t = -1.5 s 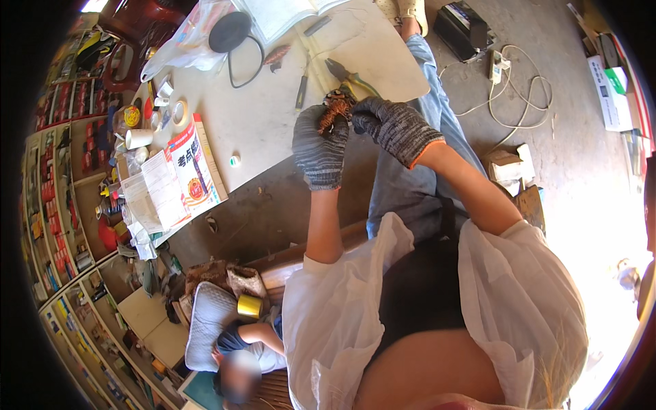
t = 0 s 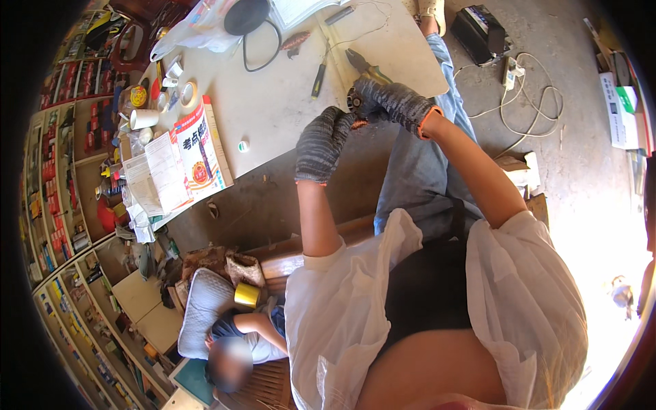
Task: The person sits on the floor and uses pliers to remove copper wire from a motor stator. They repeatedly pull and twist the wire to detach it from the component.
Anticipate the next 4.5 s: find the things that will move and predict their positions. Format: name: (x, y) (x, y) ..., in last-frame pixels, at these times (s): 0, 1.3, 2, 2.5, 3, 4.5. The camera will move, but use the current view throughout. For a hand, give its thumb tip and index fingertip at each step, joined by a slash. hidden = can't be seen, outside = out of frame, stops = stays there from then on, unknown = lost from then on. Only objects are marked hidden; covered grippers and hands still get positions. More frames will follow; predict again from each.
round slotted motor stator: (361, 100) (341, 89) (353, 97) (457, 81) (441, 116) (455, 163)
wound copper wire bundle: (358, 124) (303, 90) (278, 128) (397, 162) (410, 115) (417, 107)
left hand: (347, 120)/(341, 116) (288, 85)/(314, 91) (260, 131)/(289, 123) (380, 152)/(384, 118) (400, 110)/(391, 103) (400, 103)/(394, 98)
right hand: (362, 94)/(354, 94) (339, 97)/(338, 77) (350, 99)/(357, 84) (455, 79)/(447, 64) (426, 137)/(431, 104) (455, 134)/(440, 135)

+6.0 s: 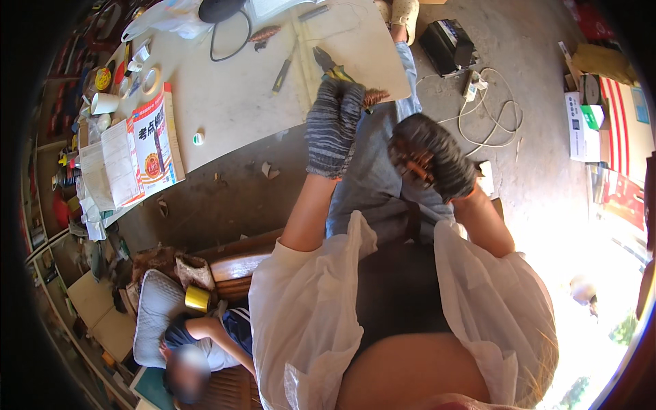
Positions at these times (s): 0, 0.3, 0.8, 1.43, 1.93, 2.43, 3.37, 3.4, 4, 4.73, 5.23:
round slotted motor stator: (412, 160) (434, 125) (407, 180) (433, 140) (434, 147) (446, 125) (404, 166) (409, 161) (403, 168) (434, 136) (420, 141)
wound copper wire bundle: (374, 97) (392, 149) (385, 103) (396, 118) (382, 105) (401, 147) (372, 103) (368, 110) (368, 116) (399, 175) (382, 151)
left hand: (358, 92)/(353, 91) (378, 128)/(381, 122) (366, 99)/(358, 95) (376, 113)/(350, 60) (375, 108)/(363, 97) (386, 145)/(390, 117) (356, 98)/(360, 88) (356, 103)/(361, 90) (353, 102)/(353, 87) (380, 151)/(387, 133) (361, 123)/(366, 106)
right hand: (423, 133)/(398, 136) (440, 97)/(423, 98) (404, 158)/(398, 143) (433, 121)/(429, 119) (442, 123)/(424, 108) (458, 103)/(439, 94) (420, 140)/(400, 139) (424, 140)/(403, 140) (409, 144)/(400, 137) (448, 111)/(425, 111) (437, 119)/(414, 114)

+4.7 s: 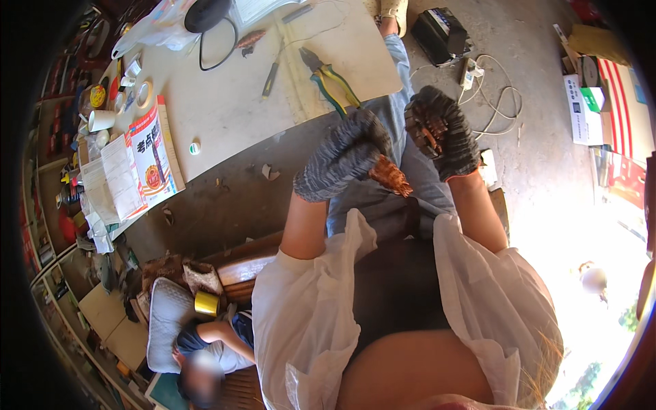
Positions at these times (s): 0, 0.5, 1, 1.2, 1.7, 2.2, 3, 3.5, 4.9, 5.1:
round slotted motor stator: (426, 131) (411, 138) (402, 150) (415, 129) (387, 138) (392, 130) (363, 128) (317, 124) (299, 110) (299, 105)
wound copper wire bundle: (390, 175) (370, 152) (391, 124) (389, 146) (351, 117) (359, 127) (337, 93) (289, 104) (286, 90) (291, 85)
left hand: (369, 152)/(375, 132) (346, 126)/(351, 107) (354, 100)/(359, 92) (356, 119)/(359, 108) (315, 109)/(334, 97) (318, 115)/(336, 102) (321, 101)/(310, 93) (294, 114)/(274, 108) (261, 88)/(266, 88) (266, 82)/(271, 84)
right hand: (438, 104)/(415, 105) (427, 113)/(404, 109) (404, 130)/(397, 116) (416, 110)/(409, 83) (396, 119)/(385, 100) (399, 123)/(396, 99) (377, 130)/(370, 105) (321, 139)/(330, 134) (309, 106)/(330, 75) (322, 107)/(336, 77)

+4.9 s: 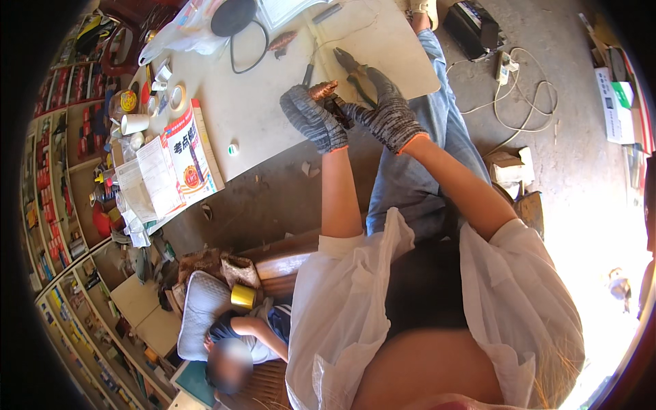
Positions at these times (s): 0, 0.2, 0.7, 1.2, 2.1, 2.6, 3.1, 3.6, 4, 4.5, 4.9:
round slotted motor stator: (337, 111) (336, 103) (334, 96) (345, 89) (340, 94) (343, 88) (344, 89) (353, 83) (347, 87) (337, 92) (344, 87)
wound copper wire bundle: (323, 91) (327, 87) (313, 82) (326, 82) (319, 87) (327, 84) (330, 86) (335, 87) (333, 88) (323, 83) (330, 64)
green and yellow pliers: (358, 75) (360, 73) (359, 76) (393, 124) (376, 128) (375, 115) (373, 113) (379, 108) (375, 107) (363, 120) (367, 110)
left hand: (297, 90)/(303, 89) (302, 84)/(307, 86) (291, 84)/(304, 84) (303, 83)/(309, 82) (300, 82)/(313, 80) (304, 82)/(320, 81) (306, 87)/(317, 84) (314, 83)/(320, 88) (310, 88)/(322, 86) (300, 82)/(307, 82) (311, 60)/(314, 64)
right hand: (347, 107)/(367, 75) (360, 107)/(372, 76) (365, 99)/(375, 89) (398, 158)/(383, 149) (377, 132)/(375, 144) (368, 122)/(364, 130) (362, 114)/(358, 123) (359, 111)/(360, 124) (361, 109)/(365, 134) (356, 131)/(371, 154) (359, 125)/(369, 135)

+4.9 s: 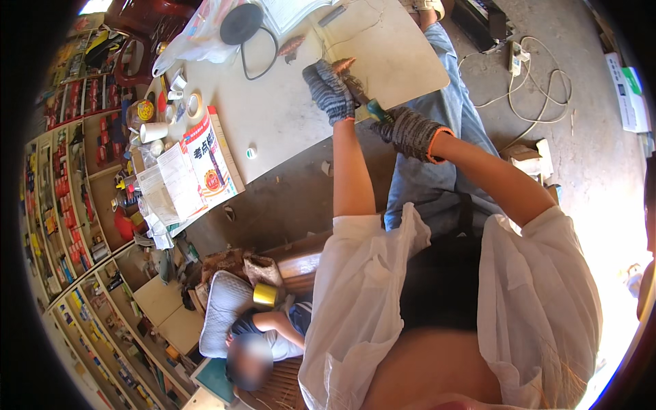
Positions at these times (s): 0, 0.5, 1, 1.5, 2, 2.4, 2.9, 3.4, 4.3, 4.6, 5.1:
wound copper wire bundle: (341, 66) (331, 68) (313, 78) (333, 85) (351, 79) (382, 98) (386, 120) (402, 116) (405, 143) (404, 152) (374, 119)
green and yellow pliers: (375, 110) (400, 112) (389, 69) stops
left hand: (323, 63)/(326, 67) (309, 68)/(316, 68) (291, 82)/(304, 77) (308, 91)/(321, 87) (318, 90)/(334, 79) (336, 95)/(348, 84) (398, 129)/(382, 110) (410, 140)/(375, 99) (403, 155)/(376, 127) (411, 157)/(405, 142) (370, 130)/(373, 115)
right hand: (373, 124)/(384, 133) (394, 130)/(401, 131) (387, 91)/(400, 69) (392, 76)/(385, 62) (380, 121)/(371, 99) (403, 94)/(400, 78) (421, 118)/(409, 106) (428, 141)/(409, 88) (419, 147)/(401, 123) (416, 158)/(402, 142) (392, 98)/(378, 84)

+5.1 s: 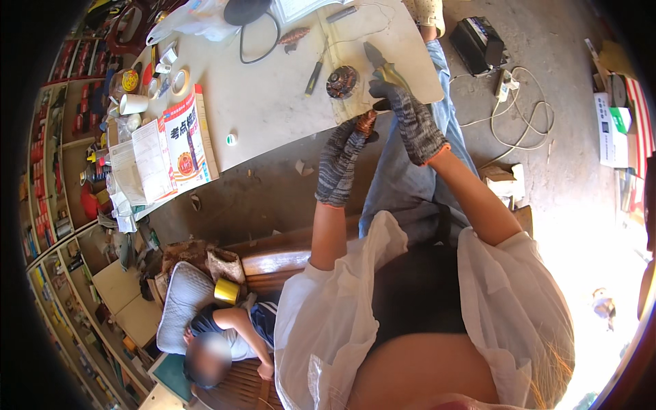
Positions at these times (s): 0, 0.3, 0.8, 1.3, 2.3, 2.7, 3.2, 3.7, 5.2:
round slotted motor stator: (342, 82) (341, 84) (362, 99) (374, 120) (382, 137) (381, 144) (381, 143) (366, 167) (369, 162)
wound copper wire bundle: (366, 122) (325, 124) (309, 114) (327, 91) (340, 93) (319, 98) (315, 97) (308, 98) (314, 101)
left hand: (361, 132)/(365, 118) (321, 135)/(324, 118) (306, 125)/(309, 111) (326, 110)/(335, 100) (332, 105)/(348, 100) (318, 118)/(319, 102) (313, 118)/(311, 98) (296, 125)/(321, 86) (297, 119)/(327, 94)
right hand: (388, 103)/(375, 88) (341, 91)/(357, 85) (369, 105)/(372, 98) (383, 148)/(397, 109) (414, 116)/(407, 109) (415, 118)/(408, 113) (443, 119)/(440, 97) (410, 193)/(393, 179) (387, 189)/(389, 152)

